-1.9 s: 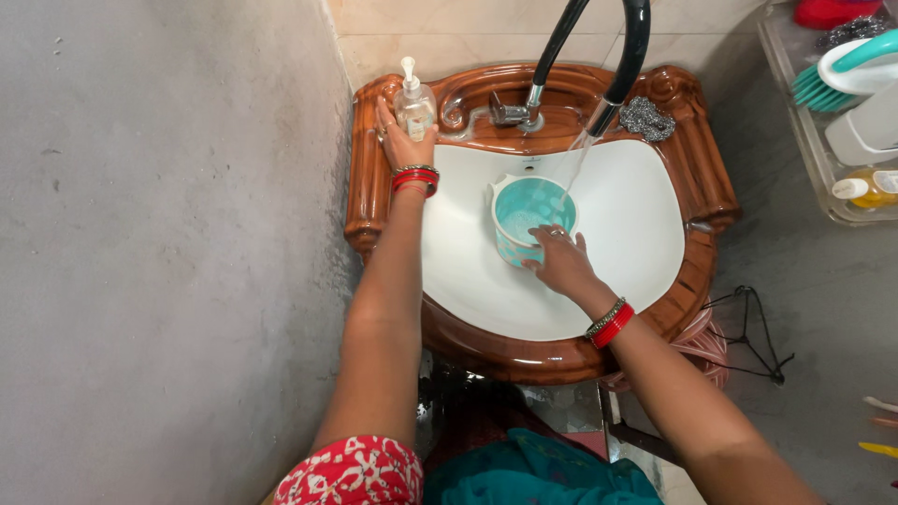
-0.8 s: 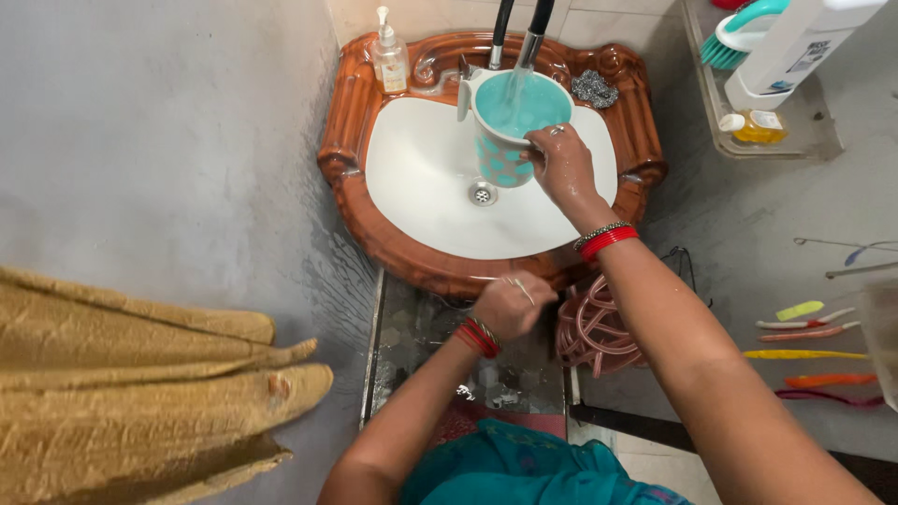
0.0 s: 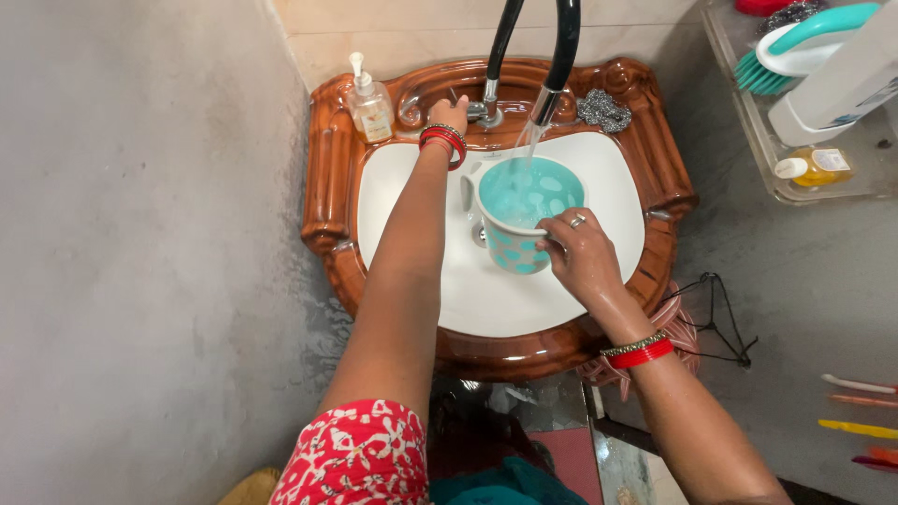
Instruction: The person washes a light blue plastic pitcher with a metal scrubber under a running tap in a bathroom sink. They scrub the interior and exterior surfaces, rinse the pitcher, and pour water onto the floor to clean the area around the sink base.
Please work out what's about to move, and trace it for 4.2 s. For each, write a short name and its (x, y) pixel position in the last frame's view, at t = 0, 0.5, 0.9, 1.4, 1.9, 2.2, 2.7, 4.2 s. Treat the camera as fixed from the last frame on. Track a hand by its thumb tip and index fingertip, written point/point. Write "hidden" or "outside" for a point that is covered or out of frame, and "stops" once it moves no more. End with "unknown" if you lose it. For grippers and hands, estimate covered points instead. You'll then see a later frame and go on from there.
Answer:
light blue polka-dot plastic pitcher: (528, 210) (555, 210) (683, 333) outside (655, 499) outside (548, 424) (597, 321)
chrome tap handle: (464, 108) (479, 127) hidden hidden hidden hidden hidden hidden
left hand: (465, 94)/(451, 101) (485, 134)/(472, 91) (521, 378)/(531, 363) (463, 347)/(495, 335) (372, 339)/(385, 304) (355, 341)/(380, 304) (396, 293)/(421, 274) (515, 422)/(447, 406)
right hand: (541, 244)/(541, 226) (566, 248)/(573, 232) (685, 390)/(703, 382) outside outside outside (565, 472)/(568, 463) (649, 358)/(662, 350)

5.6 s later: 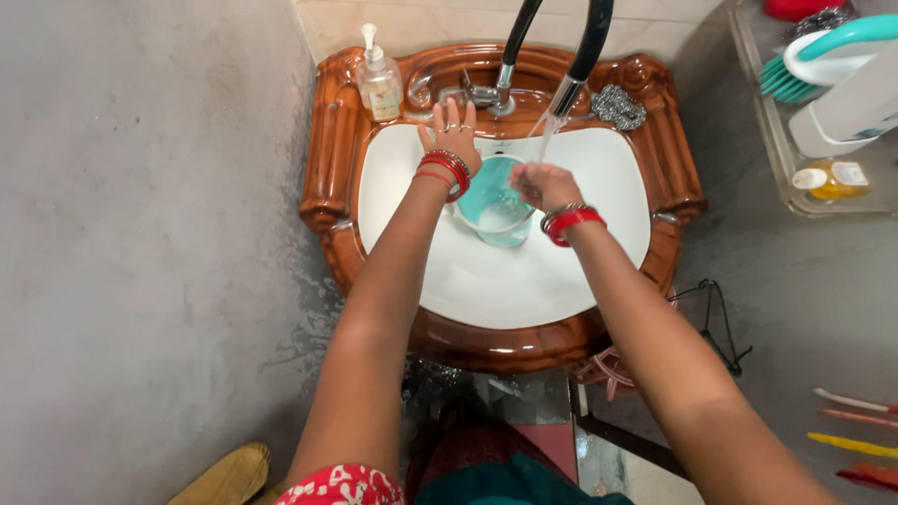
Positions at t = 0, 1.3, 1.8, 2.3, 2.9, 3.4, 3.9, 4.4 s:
light blue polka-dot plastic pitcher: (495, 201) (509, 237) stops
left hand: (477, 153)/(469, 107) (505, 423)/(508, 372) (536, 415)/(490, 351) (538, 393)/(490, 363) (514, 365)/(500, 371) stops
right hand: (529, 166)/(517, 171) (564, 380)/(568, 356) (552, 359)/(557, 340) (554, 326)/(568, 333) (566, 340)/(572, 346) (569, 339)/(577, 350) stops

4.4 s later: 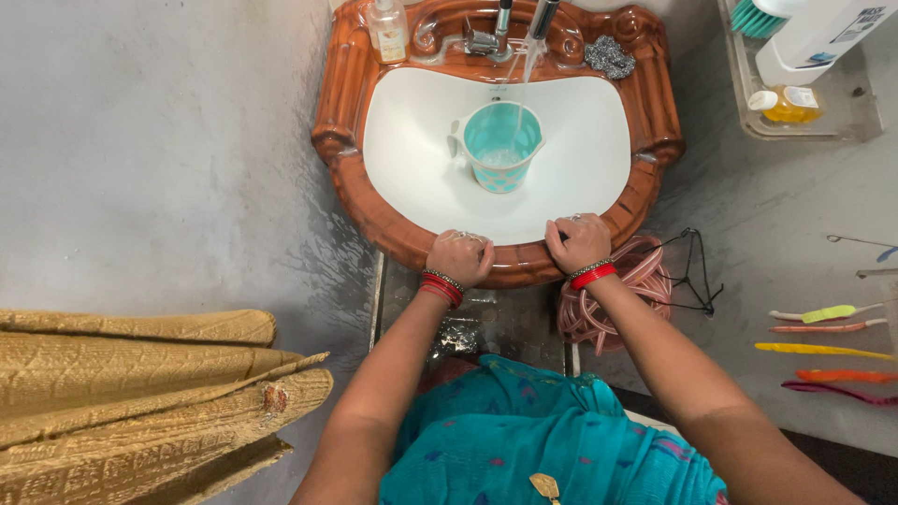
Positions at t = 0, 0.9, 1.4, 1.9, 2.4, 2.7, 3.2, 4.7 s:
light blue polka-dot plastic pitcher: (501, 146) (501, 146) (492, 143) (501, 143) (498, 79) (508, 66) (514, 86) (506, 97)
left hand: (490, 244)/(481, 253) (498, 239)/(480, 248) (487, 222)/(481, 222) (484, 222)/(480, 230) (481, 221)/(477, 230) (482, 222)/(479, 230) (484, 222)/(479, 228) (483, 247)/(484, 238)
right hand: (549, 223)/(557, 237) (549, 222)/(555, 235) (501, 192)/(500, 157) (501, 173)/(509, 165) (507, 112)/(518, 95) (518, 101)/(528, 79) (524, 116)/(533, 92) (516, 123)/(530, 94)

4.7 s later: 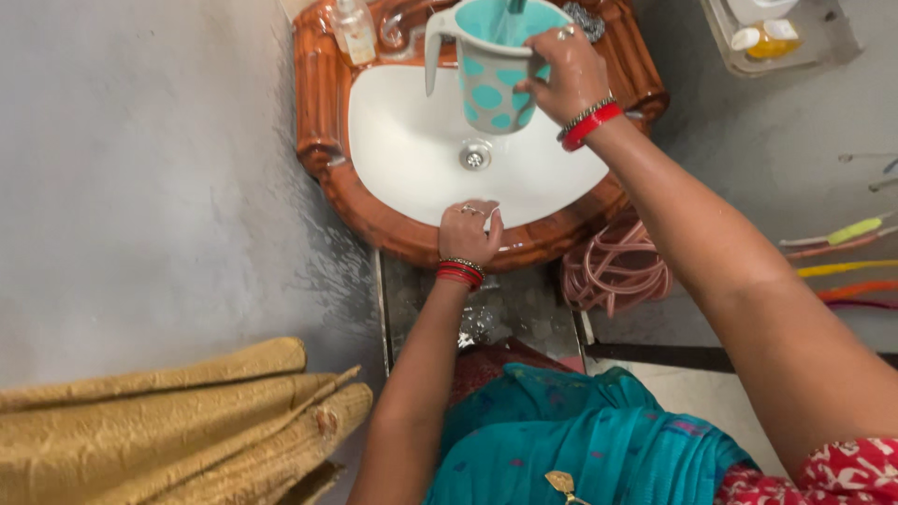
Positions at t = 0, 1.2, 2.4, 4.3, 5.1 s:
light blue polka-dot plastic pitcher: (501, 62) (656, 423) (688, 286) (504, 164) (477, 114)
left hand: (501, 223)/(499, 214) (468, 261)/(499, 254) (575, 209)/(600, 198) (428, 338)/(434, 326) (505, 231)/(494, 213)
right hand: (518, 87)/(528, 53) (641, 434)/(642, 408) (669, 312)/(674, 306) (513, 136)/(512, 135) (473, 123)/(482, 110)

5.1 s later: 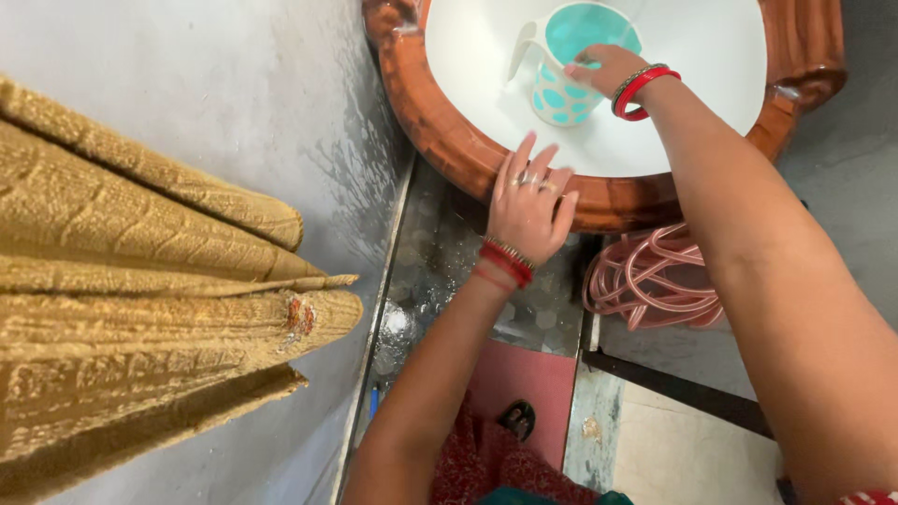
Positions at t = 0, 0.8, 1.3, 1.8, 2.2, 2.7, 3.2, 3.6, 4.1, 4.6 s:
light blue polka-dot plastic pitcher: (579, 62) (576, 71) (585, 81) (585, 81) (585, 81) (585, 81) (585, 81) (568, 78) (645, 85) (565, 19)
left hand: (573, 195)/(567, 169) (569, 168)/(562, 172) (572, 176)/(562, 186) (571, 177)/(560, 187) (570, 175)/(560, 185) (570, 178)/(558, 188) (568, 176)/(557, 186) (564, 179)/(548, 190) (504, 145)/(475, 150) (420, 39)/(425, 19)
right hand: (570, 72)/(583, 64) (617, 26)/(612, 23) (645, 181)/(648, 194) (655, 182)/(656, 197) (657, 181)/(656, 197) (657, 180)/(654, 194) (649, 170)/(649, 190) (558, 100)/(572, 78) (614, 64)/(624, 54) outside

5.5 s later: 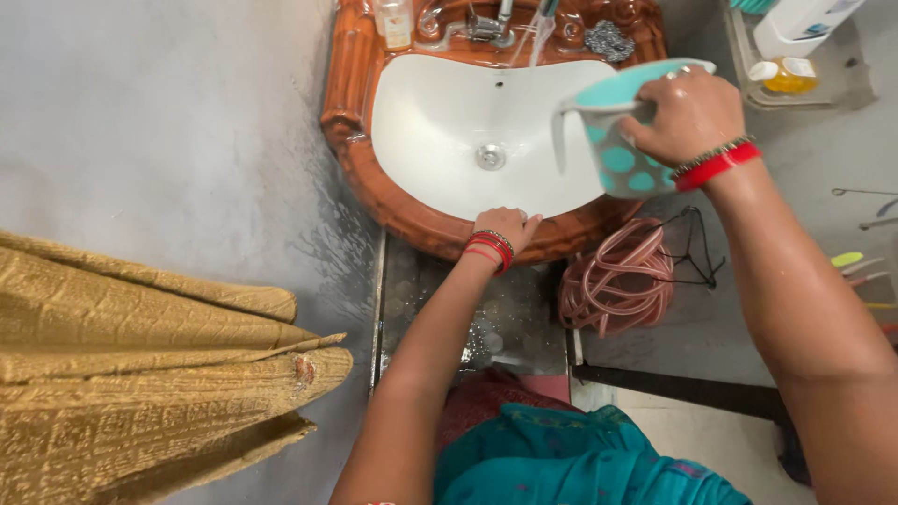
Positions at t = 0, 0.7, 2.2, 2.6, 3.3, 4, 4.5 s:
light blue polka-dot plastic pitcher: (634, 129) (627, 178) (494, 148) stops
left hand: (540, 215)/(520, 230) (510, 215)/(492, 223) (498, 242)/(486, 213) (511, 308)/(510, 256) (501, 294)/(507, 254) (503, 254)/(511, 225) (501, 307)/(525, 267)
right hand: (626, 124)/(649, 110) (564, 186)/(573, 163) (546, 207)/(551, 214) (548, 229)/(549, 227) (544, 230)/(547, 224) (545, 209)/(549, 201) (548, 206)/(550, 196)

